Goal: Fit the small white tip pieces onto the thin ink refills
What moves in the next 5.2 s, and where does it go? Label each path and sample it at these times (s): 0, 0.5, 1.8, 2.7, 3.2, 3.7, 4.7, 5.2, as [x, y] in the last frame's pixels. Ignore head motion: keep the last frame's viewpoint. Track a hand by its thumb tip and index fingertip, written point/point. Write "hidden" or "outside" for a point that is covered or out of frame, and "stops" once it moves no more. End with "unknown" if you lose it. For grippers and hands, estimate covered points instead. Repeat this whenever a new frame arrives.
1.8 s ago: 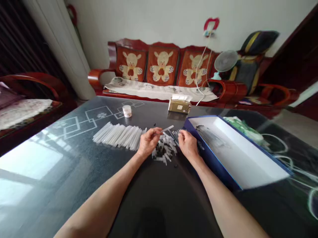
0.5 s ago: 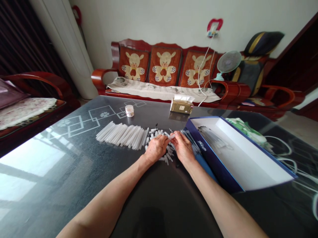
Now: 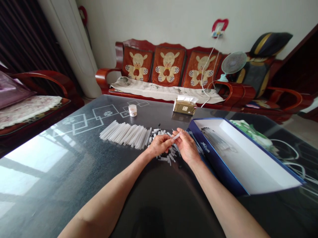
translucent white pen barrel: [173, 138] [174, 139] [175, 139] [175, 139] [175, 138] [129, 126] hidden hidden
left hand: [175, 139]/[171, 144] [177, 140]/[174, 145] [178, 139]/[175, 145] [177, 140]/[175, 144] [176, 137]/[179, 143] [136, 128]/[135, 131] [157, 133]/[156, 134] [158, 135]/[158, 135]
right hand: [180, 132]/[178, 130] [180, 132]/[181, 133] [181, 132]/[180, 131] [183, 130]/[180, 130] [190, 121]/[189, 123] [179, 143]/[180, 138] [176, 145]/[173, 139] [208, 131]/[205, 130]

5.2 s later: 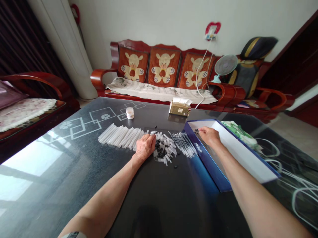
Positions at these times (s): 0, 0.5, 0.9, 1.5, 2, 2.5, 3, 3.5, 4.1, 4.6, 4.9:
translucent white pen barrel: hidden [203, 139] [199, 132] [158, 143] [156, 143] [155, 144] [155, 143] [155, 143] [156, 144] [156, 143] [153, 143]
left hand: [154, 137]/[155, 137] [156, 139]/[157, 139] [160, 141]/[161, 138] [166, 144]/[167, 141] [166, 144]/[166, 143] [166, 144]/[164, 144] [166, 144]/[165, 144] [166, 144]/[164, 144] [166, 144]/[165, 144] [166, 144]/[165, 144] [163, 141]/[162, 140]
right hand: [201, 132]/[198, 132] [197, 132]/[199, 134] [198, 124]/[202, 118] [172, 141]/[171, 140] [171, 142]/[170, 141] [171, 142]/[169, 142] [171, 142]/[170, 141] [171, 143]/[170, 140] [172, 142]/[170, 142] [172, 142]/[170, 142] [173, 142]/[171, 140]

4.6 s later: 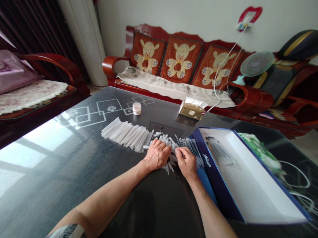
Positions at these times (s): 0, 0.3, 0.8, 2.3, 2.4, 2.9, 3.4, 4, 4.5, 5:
translucent white pen barrel: [160, 148] [157, 147] [159, 148] [143, 155] [144, 156] [143, 157] [142, 158] [148, 158] [174, 169] [169, 166]
thin ink refill: hidden hidden hidden [171, 158] [168, 159] [171, 158] [188, 153] [187, 147] hidden hidden
left hand: [171, 151]/[169, 150] [168, 147]/[167, 145] [169, 149]/[172, 145] [160, 159]/[159, 157] [161, 159]/[161, 157] [160, 160]/[161, 156] [160, 159]/[161, 154] [162, 164]/[168, 161] [172, 197]/[178, 199] [167, 168]/[167, 165]
right hand: [178, 151]/[175, 150] [179, 150]/[177, 148] [178, 151]/[175, 147] [176, 162]/[177, 153] [172, 163]/[171, 155] [177, 161]/[174, 157] [190, 154]/[189, 153] [187, 150]/[183, 147] [174, 158]/[173, 156] [175, 158]/[175, 156]

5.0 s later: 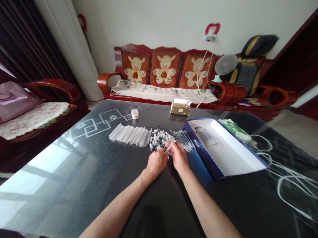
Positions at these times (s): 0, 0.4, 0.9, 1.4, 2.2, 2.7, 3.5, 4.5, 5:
translucent white pen barrel: [167, 150] [168, 142] [165, 138] [161, 135] [157, 134] hidden hidden hidden hidden
translucent white pen barrel: hidden hidden hidden hidden hidden hidden hidden [203, 137] [206, 127]
left hand: [166, 153]/[166, 151] [170, 143]/[171, 147] [168, 139]/[169, 142] [163, 140]/[164, 139] [158, 136]/[160, 144] unknown
right hand: [170, 142]/[171, 142] [171, 136]/[168, 137] [169, 134]/[167, 134] [165, 131]/[163, 131] [168, 125]/[167, 127] [179, 137]/[178, 134] [173, 142]/[174, 137] [202, 137]/[202, 139] [206, 127]/[207, 128]

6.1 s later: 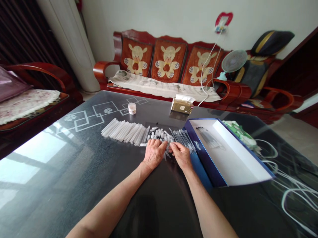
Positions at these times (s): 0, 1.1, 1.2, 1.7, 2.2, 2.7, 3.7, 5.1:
translucent white pen barrel: [155, 145] [153, 145] [153, 145] [152, 145] [153, 145] [153, 147] [149, 147] [141, 147]
left hand: [166, 146]/[167, 144] [164, 146]/[164, 145] [164, 146]/[164, 145] [164, 146]/[164, 145] [164, 146]/[164, 145] [165, 147]/[163, 147] [157, 145]/[157, 151] [155, 147]/[159, 141]
right hand: [170, 143]/[169, 144] [169, 145]/[169, 144] [169, 144]/[168, 147] [170, 145]/[168, 146] [170, 144]/[168, 147] [170, 147]/[169, 145] [163, 137]/[160, 137] [176, 144]/[173, 143]

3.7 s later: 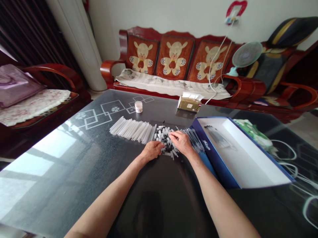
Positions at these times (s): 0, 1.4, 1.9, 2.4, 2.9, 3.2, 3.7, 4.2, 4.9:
translucent white pen barrel: [157, 145] [149, 145] [158, 142] [174, 142] [173, 143] [174, 140] [176, 140] [136, 128] hidden
thin ink refill: hidden [177, 141] [192, 134] hidden hidden hidden hidden hidden hidden
left hand: [164, 144]/[164, 150] [162, 145]/[166, 140] [164, 147]/[170, 147] [171, 157]/[177, 159] [171, 148]/[172, 141] [173, 144]/[173, 144] [176, 144]/[174, 147] [142, 128]/[141, 127] [162, 148]/[161, 143]
right hand: [170, 136]/[167, 136] [184, 143]/[181, 142] [196, 135]/[193, 135] [178, 132]/[177, 133] [180, 135]/[181, 133] [180, 136]/[179, 134] [183, 132]/[182, 134] [185, 137]/[186, 136] [175, 156]/[175, 145]

